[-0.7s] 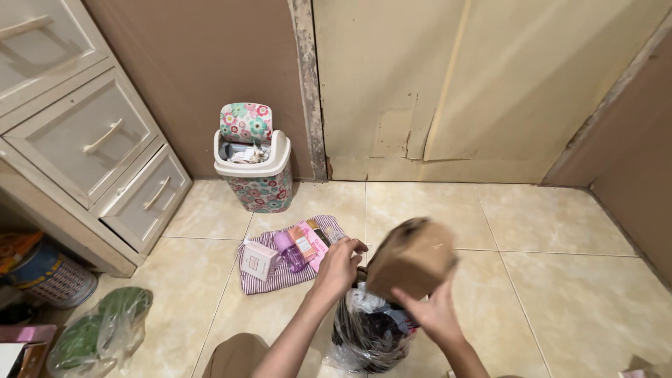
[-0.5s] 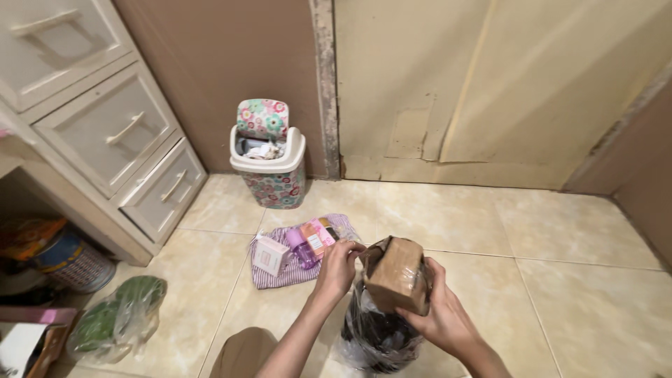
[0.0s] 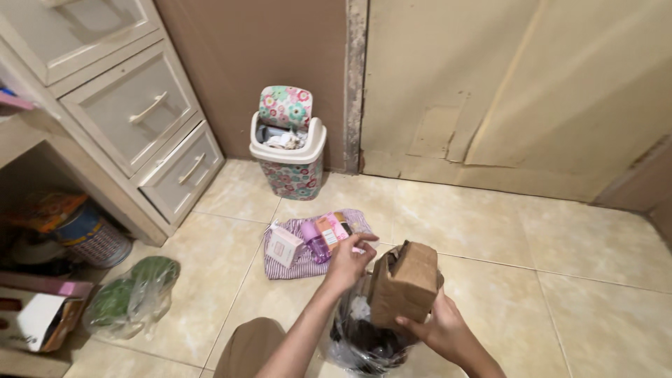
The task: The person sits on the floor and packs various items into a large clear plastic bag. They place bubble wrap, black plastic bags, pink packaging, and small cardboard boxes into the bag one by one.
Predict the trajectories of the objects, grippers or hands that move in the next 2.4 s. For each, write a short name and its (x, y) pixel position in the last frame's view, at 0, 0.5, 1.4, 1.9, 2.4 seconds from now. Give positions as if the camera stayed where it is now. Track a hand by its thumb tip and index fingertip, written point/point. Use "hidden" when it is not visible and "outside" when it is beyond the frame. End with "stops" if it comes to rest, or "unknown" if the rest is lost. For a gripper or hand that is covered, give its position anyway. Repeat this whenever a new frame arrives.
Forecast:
brown cardboard box: (404, 286) (385, 288) (405, 275) (399, 279) (399, 277)
large clear plastic bag of packaging: (365, 334) (351, 334) (368, 345) stops
left hand: (372, 254)/(375, 241) (361, 239)/(371, 240) (390, 310)/(355, 242) (387, 304)/(356, 243) (381, 300)/(370, 249)
right hand: (394, 318)/(414, 270) (384, 322)/(400, 265) (406, 282)/(417, 249) (402, 278)/(412, 252) (399, 277)/(408, 259)

